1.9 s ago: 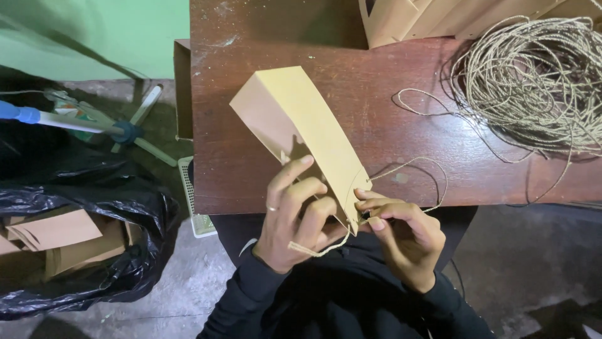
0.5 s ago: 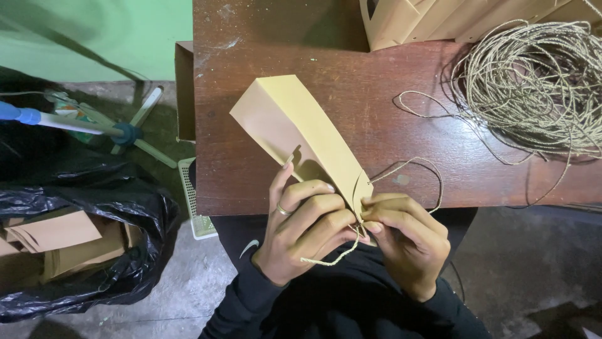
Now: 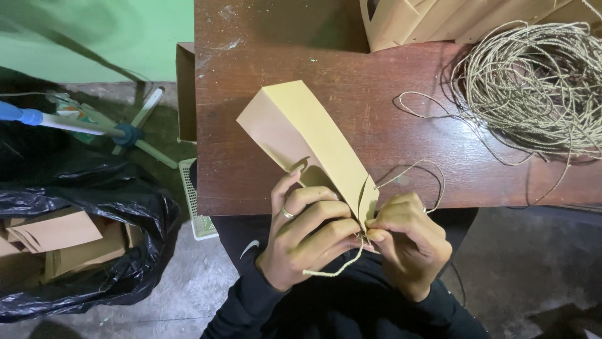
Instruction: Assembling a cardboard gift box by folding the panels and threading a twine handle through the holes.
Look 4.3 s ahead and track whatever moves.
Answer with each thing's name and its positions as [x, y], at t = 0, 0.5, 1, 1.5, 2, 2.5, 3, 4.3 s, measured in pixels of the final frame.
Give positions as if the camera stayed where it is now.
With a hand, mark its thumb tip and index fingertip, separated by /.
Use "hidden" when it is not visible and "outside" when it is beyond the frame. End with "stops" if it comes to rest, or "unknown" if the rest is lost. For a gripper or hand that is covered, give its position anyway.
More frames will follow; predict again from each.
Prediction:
kraft cardboard gift box with window: [309, 151] [309, 156] [349, 187] [408, 214] [410, 217] [427, 207] [424, 202] [437, 180]
length of twine for handle: [363, 235] [358, 257] [333, 265] [379, 268] [331, 246] [348, 232] [335, 223] [339, 192]
left hand: [369, 234]/[356, 225] [360, 245]/[354, 240] [324, 268]/[296, 250] [335, 272]/[317, 257] [264, 246]/[260, 230] [285, 262]/[268, 246] [251, 262]/[242, 239] [297, 232]/[277, 229]
right hand: [370, 234]/[371, 226] [387, 257]/[376, 225] [433, 247]/[527, 207] [469, 257]/[460, 243] [472, 251]/[464, 245] [471, 235]/[489, 238] [456, 225]/[489, 229] [482, 188]/[524, 187]

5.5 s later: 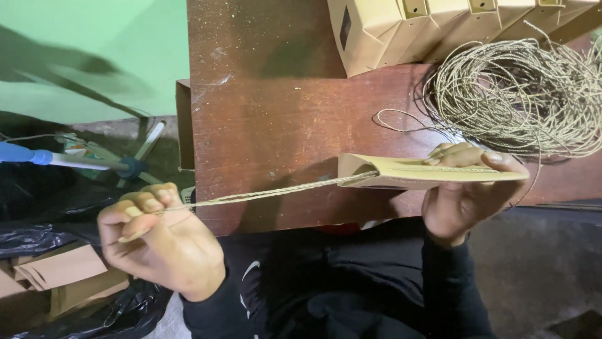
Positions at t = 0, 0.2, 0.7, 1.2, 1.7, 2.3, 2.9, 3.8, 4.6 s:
kraft cardboard gift box with window: [419, 173] [417, 171] [415, 180] [413, 186] [412, 189] [414, 191] [412, 195] [409, 199] [418, 198]
length of twine for handle: [277, 192] [276, 187] [279, 200] [277, 196] [279, 198] [276, 194] [287, 197] [293, 222] [306, 245]
left hand: [147, 211]/[140, 226] [150, 214]/[146, 223] [156, 202]/[151, 218] [143, 193]/[146, 204] [157, 196]/[156, 208] [152, 182]/[147, 194] [219, 178]/[188, 188] [364, 220]/[355, 192] [358, 209]/[359, 225]
right hand: [453, 175]/[489, 163] [451, 180]/[488, 163] [480, 197]/[491, 158] [483, 215]/[491, 181] [481, 218]/[489, 183] [472, 216]/[475, 194] [475, 223]/[474, 201] [475, 223]/[473, 203] [477, 226]/[476, 197]

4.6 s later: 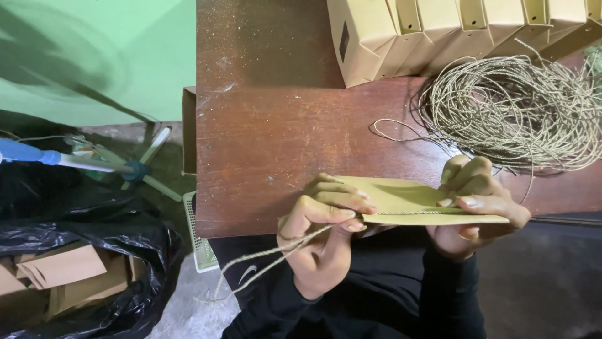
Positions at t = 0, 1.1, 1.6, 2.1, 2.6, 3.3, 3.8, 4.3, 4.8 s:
kraft cardboard gift box with window: [409, 202] [388, 207] [381, 206] [381, 209] [379, 211] [393, 228] [384, 227] [341, 275] [343, 278]
length of twine for handle: [301, 242] [276, 237] [310, 177] [326, 173] [391, 203] [399, 218] [384, 243] [370, 250] [376, 248]
left hand: [351, 210]/[352, 226] [350, 226]/[342, 228] [359, 234]/[322, 213] [355, 238]/[351, 227] [372, 258]/[365, 238] [364, 256]/[365, 254] [367, 260]/[369, 256] [350, 278]/[359, 280] [359, 296]/[368, 280]
right hand: [466, 231]/[467, 204] [380, 222]/[391, 228] [377, 231]/[387, 238] [375, 232]/[382, 239] [376, 244]/[381, 244] [486, 249]/[463, 217] [400, 250]/[381, 233] [382, 242]/[374, 231] [390, 237]/[387, 223]

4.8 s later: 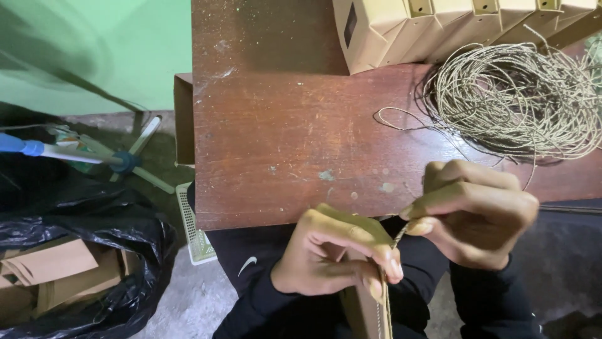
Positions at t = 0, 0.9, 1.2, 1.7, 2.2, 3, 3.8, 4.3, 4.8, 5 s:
kraft cardboard gift box with window: [365, 268] [359, 221] [353, 206] [356, 188] [365, 177] [359, 145] [320, 145] [321, 134] [349, 132] [350, 133]
length of twine for handle: [399, 237] [391, 248] [380, 235] [385, 224] [405, 221] [413, 226] [351, 212] [347, 206] [343, 201] [342, 199]
left hand: [383, 286]/[392, 270] [341, 280]/[331, 264] [321, 267]/[320, 253] [345, 261]/[329, 250] [377, 268]/[368, 265] [400, 241]/[388, 223] [350, 205]/[336, 191] [323, 221]/[313, 208] [336, 205]/[334, 190] [333, 208]/[337, 186]
right hand: [413, 225]/[407, 212] [444, 250]/[448, 231] [438, 229]/[434, 221] [446, 203]/[441, 209] [449, 186]/[449, 200] [434, 219]/[426, 220] [344, 208]/[355, 211] [322, 200]/[322, 203] [338, 197]/[339, 199] [348, 192]/[352, 195]

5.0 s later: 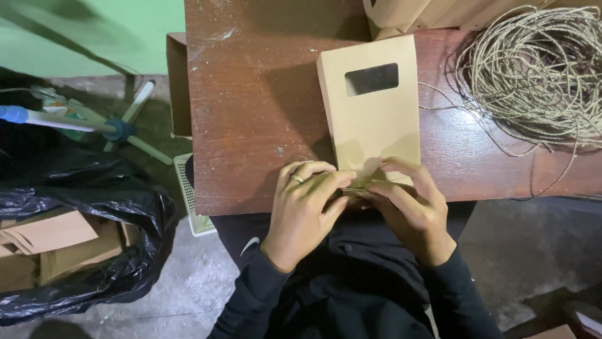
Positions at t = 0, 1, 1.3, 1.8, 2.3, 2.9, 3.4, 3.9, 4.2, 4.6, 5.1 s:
length of twine for handle: [357, 190] [371, 187] [374, 189] [368, 189] [371, 190] [377, 192] [380, 189] [383, 188] [387, 188] [385, 193] [387, 194]
left hand: [346, 198]/[353, 176] [359, 198]/[357, 193] [366, 193]/[360, 192] [356, 188]/[352, 189] [359, 194]/[357, 192] [369, 196]/[365, 194] [377, 194]/[369, 187] [375, 183]/[365, 191] [376, 180]/[367, 195] [370, 195]/[371, 193] [382, 186]/[370, 202]
right hand: [365, 184]/[370, 188] [384, 181]/[392, 183] [387, 180]/[399, 186] [384, 185]/[393, 196] [388, 179]/[398, 197] [390, 181]/[404, 201] [396, 180]/[405, 201] [395, 180]/[404, 200] [399, 182]/[403, 195] [400, 182]/[404, 196] [399, 185]/[407, 200]

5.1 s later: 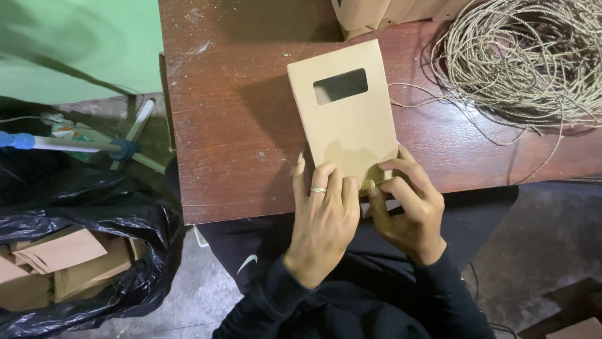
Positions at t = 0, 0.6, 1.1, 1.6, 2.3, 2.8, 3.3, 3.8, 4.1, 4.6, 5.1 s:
kraft cardboard gift box with window: [344, 118] [345, 114] [345, 112] [347, 110] [343, 115] [342, 115] [340, 117] [345, 113] [351, 111] stops
length of twine for handle: [363, 190] [366, 183] [366, 182] [367, 180] [367, 182] [364, 183] [357, 178] [356, 175] [357, 175] [350, 167] [341, 176]
left hand: [357, 182]/[347, 200] [352, 174]/[350, 192] [352, 171]/[351, 187] [355, 169]/[351, 186] [343, 173]/[347, 195] [340, 175]/[344, 196] [350, 183]/[348, 183] [349, 174]/[345, 177] [345, 168]/[344, 175] [341, 163]/[338, 166] [329, 164]/[329, 166]
right hand: [375, 180]/[384, 195] [375, 184]/[373, 179] [377, 179]/[376, 179] [378, 178]/[380, 168] [396, 173]/[377, 173] [385, 172]/[373, 172] [379, 167]/[369, 173] [378, 168]/[371, 171] [375, 168]/[371, 172] [371, 171]/[365, 175] [370, 175]/[361, 180]

